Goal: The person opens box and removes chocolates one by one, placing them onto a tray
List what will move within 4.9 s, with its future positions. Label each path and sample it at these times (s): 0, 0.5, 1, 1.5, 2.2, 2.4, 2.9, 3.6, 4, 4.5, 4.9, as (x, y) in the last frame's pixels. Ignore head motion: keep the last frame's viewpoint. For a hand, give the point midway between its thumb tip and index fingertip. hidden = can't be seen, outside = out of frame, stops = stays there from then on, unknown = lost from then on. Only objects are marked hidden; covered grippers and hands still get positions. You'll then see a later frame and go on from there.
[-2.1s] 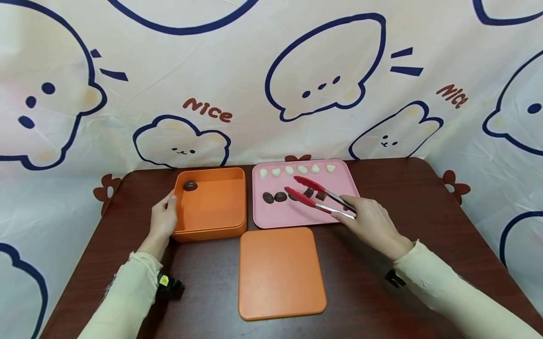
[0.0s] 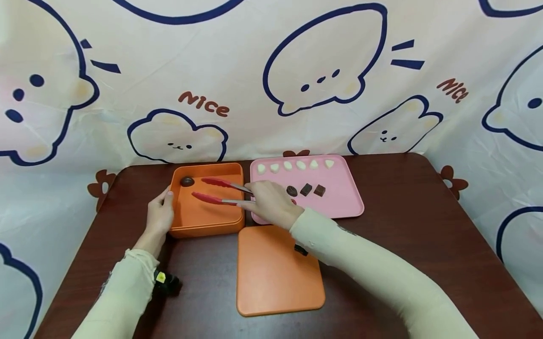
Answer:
red-tipped metal tongs: (231, 194) (224, 189) (217, 187) (213, 188) (212, 188) (212, 187) (218, 192) (230, 202) (235, 202) (239, 202) (244, 201)
oval dark chocolate: (187, 182) (187, 182) (187, 182) (187, 182) (185, 182) (184, 182) (187, 186) (197, 195) (200, 195) (203, 193) (206, 191)
right hand: (237, 202) (227, 196) (217, 194) (213, 194) (215, 196) (216, 196) (224, 200) (234, 208) (239, 209) (244, 209) (249, 210)

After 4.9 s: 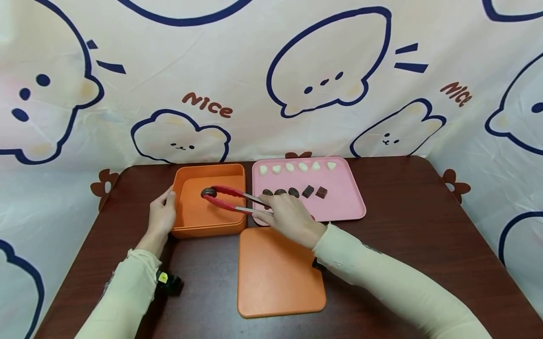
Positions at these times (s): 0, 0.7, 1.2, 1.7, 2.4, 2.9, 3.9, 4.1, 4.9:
red-tipped metal tongs: (246, 202) (264, 203) (278, 205) (295, 207) (316, 207) (336, 205) (367, 204) stops
oval dark chocolate: (209, 192) (226, 189) (240, 189) (258, 190) (278, 189) (300, 185) (335, 184) (336, 186) (335, 189)
right hand: (251, 211) (269, 210) (283, 209) (299, 212) (320, 215) (341, 214) (372, 213) stops

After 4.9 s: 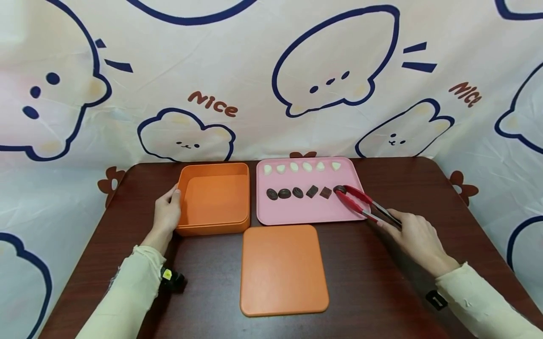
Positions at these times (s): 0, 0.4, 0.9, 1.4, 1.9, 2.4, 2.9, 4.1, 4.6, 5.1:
red-tipped metal tongs: (372, 207) (371, 206) (373, 206) (376, 204) (386, 200) (393, 202) (396, 208) (397, 216) stops
right hand: (375, 218) (376, 217) (376, 217) (380, 215) (387, 213) (394, 214) (398, 216) (396, 223) stops

